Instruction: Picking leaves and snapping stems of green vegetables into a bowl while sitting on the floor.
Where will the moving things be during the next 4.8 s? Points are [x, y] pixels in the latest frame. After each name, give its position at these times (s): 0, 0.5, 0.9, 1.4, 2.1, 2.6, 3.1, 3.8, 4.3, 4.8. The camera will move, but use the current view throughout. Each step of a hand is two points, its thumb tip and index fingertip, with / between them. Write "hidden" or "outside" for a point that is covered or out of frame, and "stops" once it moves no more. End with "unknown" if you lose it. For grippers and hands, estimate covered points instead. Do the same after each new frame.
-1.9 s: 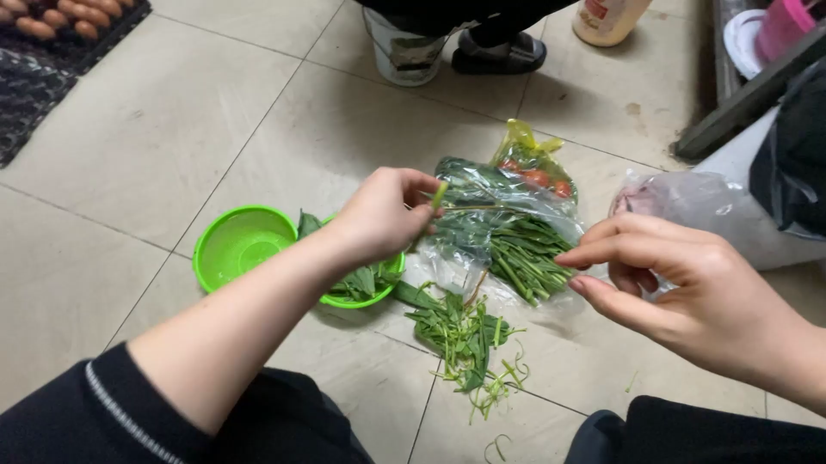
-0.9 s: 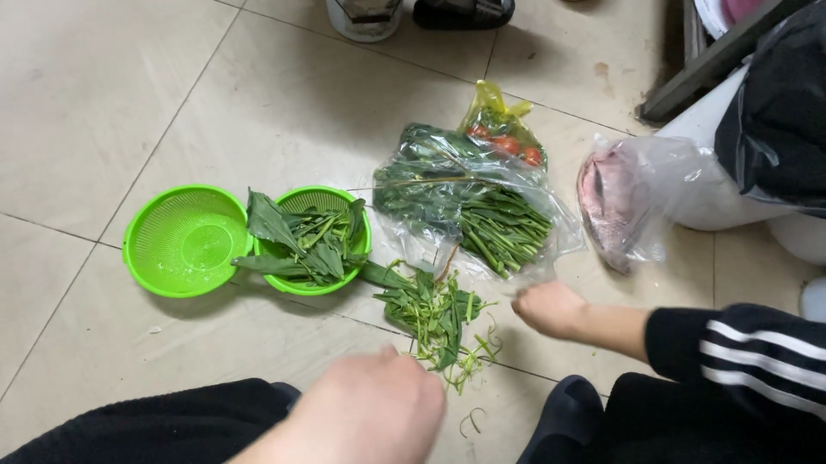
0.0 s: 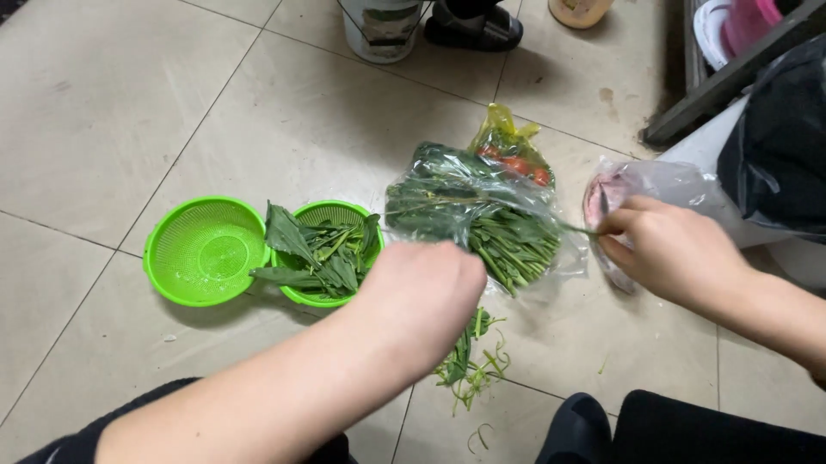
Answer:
thin green stem with narrow leaves: [568, 227] [595, 289] [582, 276] [592, 272] [560, 247] [552, 215] [545, 231] [589, 234] [562, 234] [580, 237]
left hand: [452, 299]/[443, 299] [527, 260]/[533, 245] [497, 248]/[499, 234] [510, 260]/[527, 233] [472, 234]/[471, 225] [445, 200]/[449, 189] [412, 119]/[428, 106] [545, 238]/[554, 225] [507, 187]/[525, 183] [337, 116]/[350, 107]
right hand: [608, 243]/[616, 240] [657, 339]/[647, 327] [648, 318]/[622, 326] [635, 306]/[604, 318] [647, 263]/[612, 318] [660, 268]/[640, 270] [653, 275]/[628, 286] [644, 264]/[613, 285] [628, 278]/[599, 285] [653, 276]/[624, 281]

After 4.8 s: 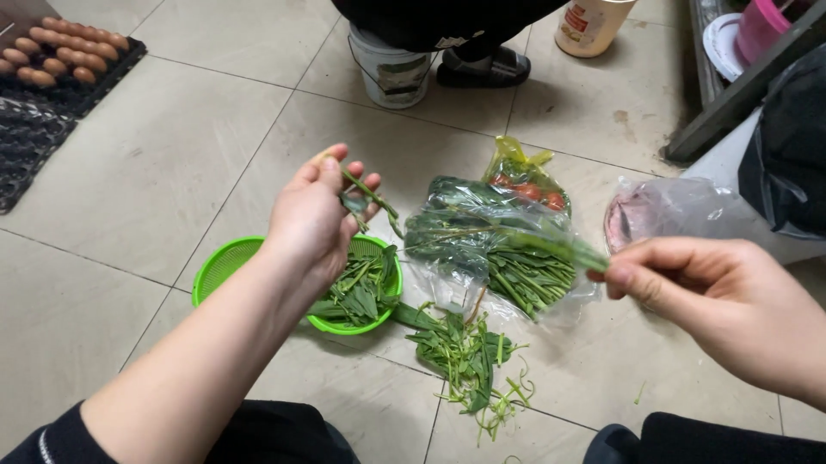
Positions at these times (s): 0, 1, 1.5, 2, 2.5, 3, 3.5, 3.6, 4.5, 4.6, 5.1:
thin green stem with narrow leaves: [555, 247] [553, 272] [519, 236] [470, 226] [557, 265] [561, 273] [520, 231] [497, 221] hidden hidden hidden
left hand: [330, 157]/[343, 147] [528, 279]/[556, 271] [516, 235]/[534, 233] [472, 226]/[487, 207] [522, 282]/[551, 269] [548, 289]/[566, 272] [507, 225]/[524, 212] [474, 210]/[491, 203] [414, 288]/[382, 287] [453, 386]/[428, 354] [384, 366]/[373, 305]
right hand: [624, 280]/[600, 286] [577, 268]/[572, 293] [596, 255]/[589, 276] [615, 254]/[588, 288] [596, 264]/[571, 281] [594, 270]/[588, 289] [606, 259]/[592, 270] [624, 251]/[610, 262] [581, 359]/[574, 355] [581, 370]/[575, 363] [543, 294]/[541, 289]

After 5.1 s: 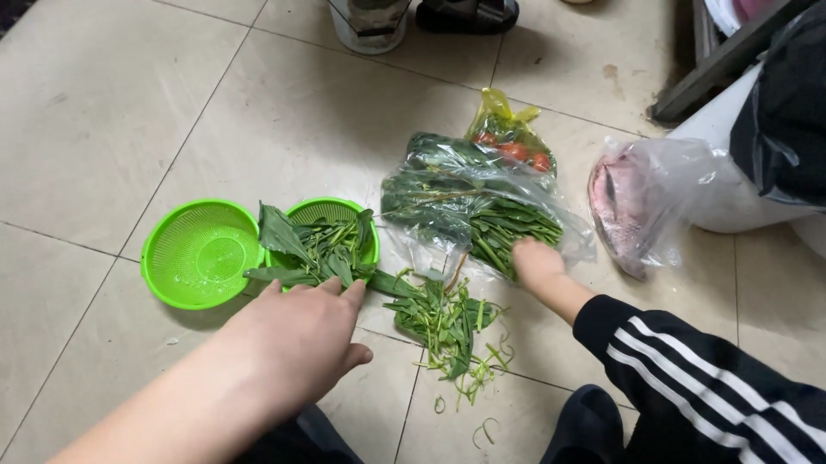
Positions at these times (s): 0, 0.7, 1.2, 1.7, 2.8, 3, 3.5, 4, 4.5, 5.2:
thick green stem with broad leaf: hidden [503, 217] [589, 219] [591, 225] [574, 277] [567, 275] [551, 253] [553, 230] [562, 248] [548, 257]
left hand: [363, 354]/[349, 285] [398, 346]/[387, 340] [419, 238]/[420, 244] [424, 283]/[438, 228] [467, 319]/[482, 311] [463, 304]/[475, 295] [431, 255]/[425, 275] [343, 120]/[350, 125] [519, 232]/[514, 223] [496, 255]/[478, 253]
right hand: [528, 263]/[526, 258] [570, 220]/[577, 224] [778, 235]/[757, 213] [799, 213]/[757, 232] [675, 289]/[663, 219] [682, 271]/[663, 252] [676, 290]/[656, 267] [650, 297]/[630, 295] [631, 294]/[614, 284] [618, 286]/[601, 280]

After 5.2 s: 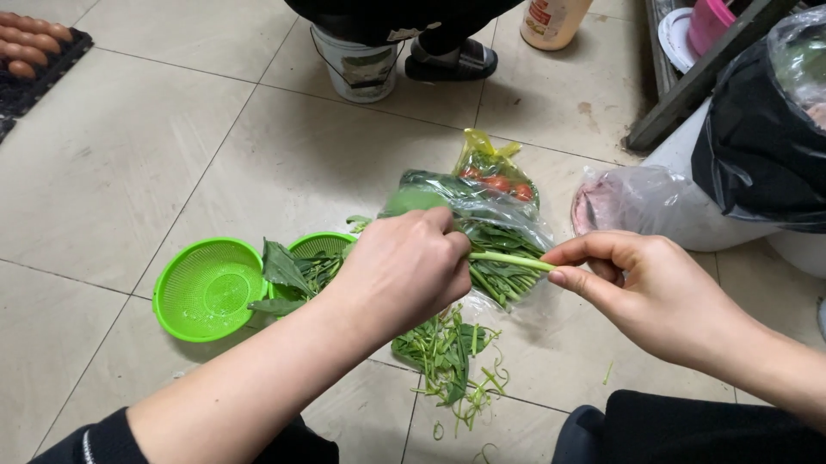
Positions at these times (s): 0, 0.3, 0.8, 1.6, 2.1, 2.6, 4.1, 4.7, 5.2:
thick green stem with broad leaf: [501, 258] [497, 251] [497, 230] [502, 241] [497, 252] [522, 259] [528, 284] [504, 256] [502, 253]
left hand: [455, 257]/[442, 258] [458, 251]/[449, 253] [400, 192]/[399, 195] [337, 215]/[326, 177] [451, 239]/[463, 225] [475, 254]/[488, 226] [464, 276]/[487, 246] [435, 261]/[432, 256] [454, 269]/[444, 268]
right hand: [562, 280]/[551, 277] [559, 279]/[547, 277] [553, 269]/[540, 268] [560, 280]/[547, 279] [553, 282]/[538, 281] [549, 277]/[527, 277] [533, 286]/[518, 282] [550, 267]/[529, 258] [562, 243]/[534, 245]

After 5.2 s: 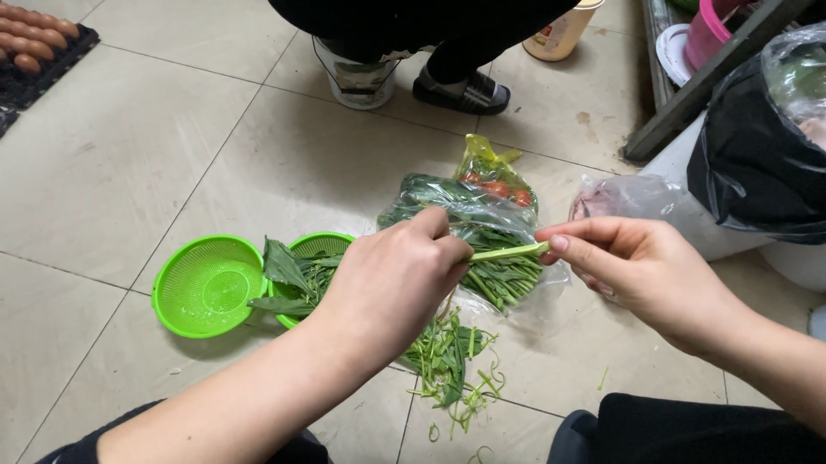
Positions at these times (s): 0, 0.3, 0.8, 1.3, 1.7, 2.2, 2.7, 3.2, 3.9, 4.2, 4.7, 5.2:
thick green stem with broad leaf: [503, 254] [500, 255] [498, 267] [510, 254] [421, 186] [447, 197] [505, 242] [513, 251] [427, 188] [396, 188] [507, 246] [519, 262]
left hand: [457, 268]/[446, 267] [453, 269]/[451, 265] [449, 277]/[447, 275] [500, 291]/[513, 290] [437, 206]/[448, 199] [432, 221]/[452, 208] [446, 257]/[471, 229] [488, 261]/[493, 254] [423, 183]/[440, 183] [388, 187]/[404, 176] [455, 272]/[487, 232] [463, 278]/[510, 234]
right hand: [562, 245]/[534, 247] [560, 254]/[535, 257] [553, 262]/[531, 275] [543, 242]/[530, 267] [574, 226]/[545, 253] [561, 258]/[532, 263] [555, 248]/[526, 254] [557, 250]/[533, 263] [594, 245]/[564, 249] [603, 273]/[575, 285] [559, 257]/[532, 258] [556, 262]/[538, 271]

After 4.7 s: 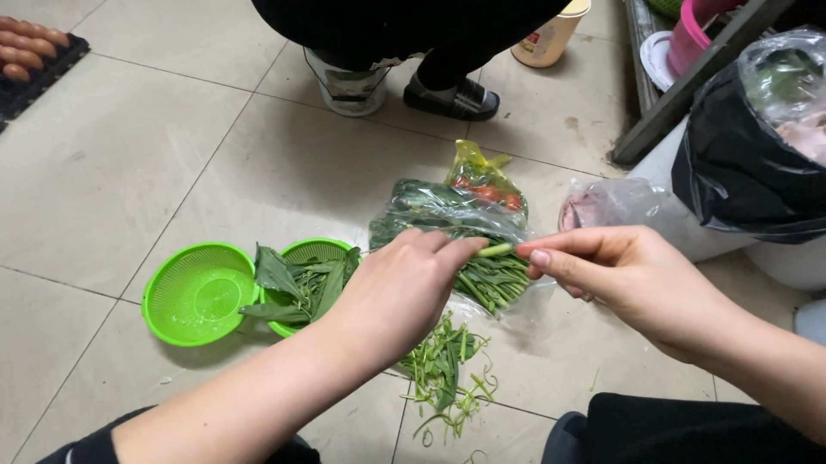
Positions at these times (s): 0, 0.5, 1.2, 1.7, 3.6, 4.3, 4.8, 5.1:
thick green stem with broad leaf: [494, 250] [506, 265] [489, 246] [364, 196] hidden hidden hidden hidden
long branched leafy green stem: hidden hidden hidden hidden [508, 264] [486, 250] [543, 231] [524, 218]
left hand: [443, 276]/[474, 237] [451, 282]/[496, 238] [475, 232]/[496, 236] [350, 191]/[368, 185] [476, 439]/[476, 421] [428, 409]/[422, 406] [433, 283]/[440, 273] [444, 245]/[444, 227]
right hand: [544, 261]/[519, 261] [542, 266]/[526, 274] [548, 247]/[526, 259] [591, 276]/[572, 287] [521, 274]/[522, 266] [523, 260]/[527, 253] [654, 265]/[634, 257] [659, 268]/[632, 260]

